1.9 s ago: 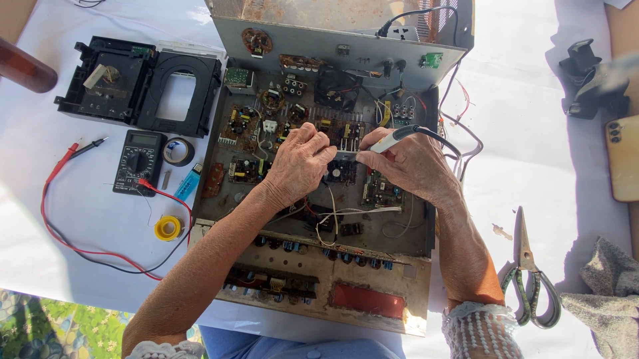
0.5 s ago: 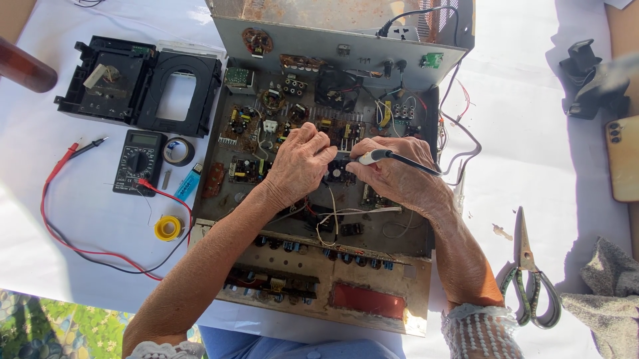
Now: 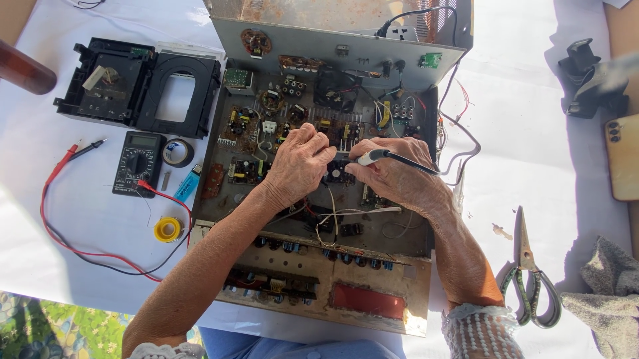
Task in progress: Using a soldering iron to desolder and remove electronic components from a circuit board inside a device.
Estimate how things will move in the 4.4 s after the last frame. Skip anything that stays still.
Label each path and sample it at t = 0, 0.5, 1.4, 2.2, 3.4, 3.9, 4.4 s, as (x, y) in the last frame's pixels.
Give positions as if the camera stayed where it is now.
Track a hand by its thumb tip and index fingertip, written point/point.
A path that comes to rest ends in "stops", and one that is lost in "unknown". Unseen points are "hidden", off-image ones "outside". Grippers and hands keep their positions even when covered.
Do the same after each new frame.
left hand: (339, 146)/(332, 149) (339, 148)/(332, 147) (339, 147)/(332, 146) (337, 153)/(328, 157) (341, 154)/(335, 150) (328, 165)/(332, 156) (337, 155)/(332, 156)

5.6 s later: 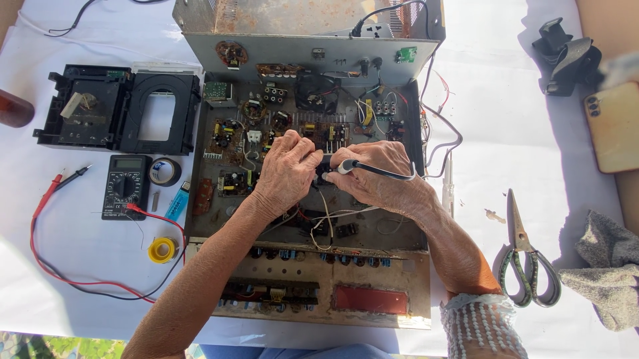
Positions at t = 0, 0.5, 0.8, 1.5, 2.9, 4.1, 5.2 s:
left hand: (322, 162)/(318, 158) (319, 158)/(315, 158) (316, 160)/(318, 159) (322, 151)/(318, 154) (327, 155)/(321, 154) (327, 152)/(319, 156) (329, 150)/(315, 158)

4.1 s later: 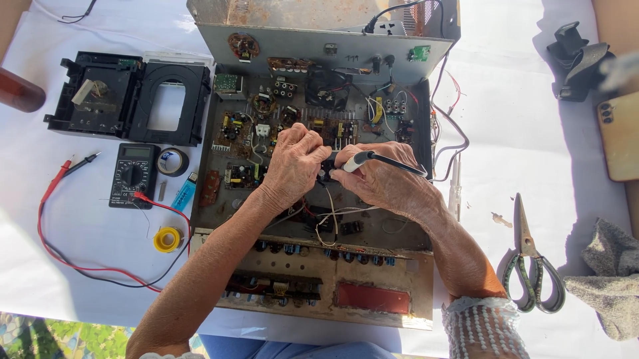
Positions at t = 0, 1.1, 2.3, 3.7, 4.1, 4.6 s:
right hand: (339, 170)/(341, 169) (351, 174)/(348, 170) (350, 166)/(350, 162) (344, 164)/(355, 167) (344, 169)/(344, 165) (345, 170)/(346, 165)

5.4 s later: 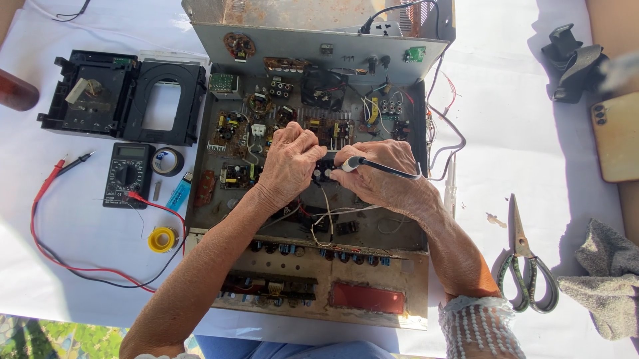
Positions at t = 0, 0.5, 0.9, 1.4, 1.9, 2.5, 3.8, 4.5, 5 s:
white soldering iron with black cord: (349, 164) (348, 164) (343, 168) (347, 171) (349, 168) (359, 153) (356, 161) (362, 158) (330, 168)
left hand: (333, 148)/(319, 156) (335, 149)/(320, 156) (333, 148)/(320, 154) (330, 146)/(320, 152) (316, 153)/(322, 156) (372, 258)/(365, 187) unknown
right hand: (340, 171)/(338, 167) (337, 170)/(339, 164) (335, 176)/(337, 170) (337, 178)/(340, 172) (338, 175)/(339, 170) (343, 174)/(353, 176) (340, 172)/(364, 187) (324, 167)/(335, 173) (308, 178)/(311, 173)

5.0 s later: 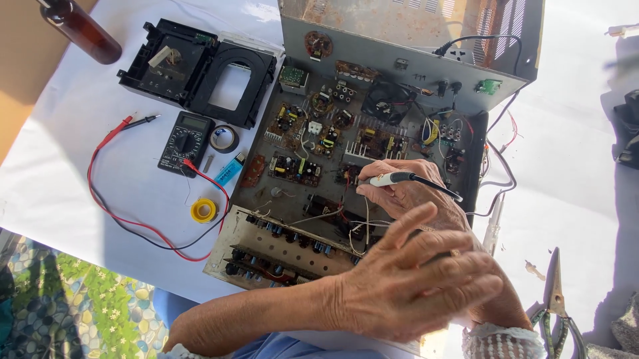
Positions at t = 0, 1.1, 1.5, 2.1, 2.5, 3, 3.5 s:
white soldering iron with black cord: (383, 179) (387, 184) (389, 180) (393, 186) (388, 177) (399, 179) (401, 180)
left hand: (466, 307)/(495, 281) (339, 203)/(344, 185) (343, 214)/(336, 204) stops
right hand: (361, 184)/(362, 179) (365, 193)/(369, 186) (361, 189)/(375, 187) (361, 191)/(373, 189) (361, 184)/(372, 183) (360, 182)/(373, 177) (354, 181)/(379, 173)

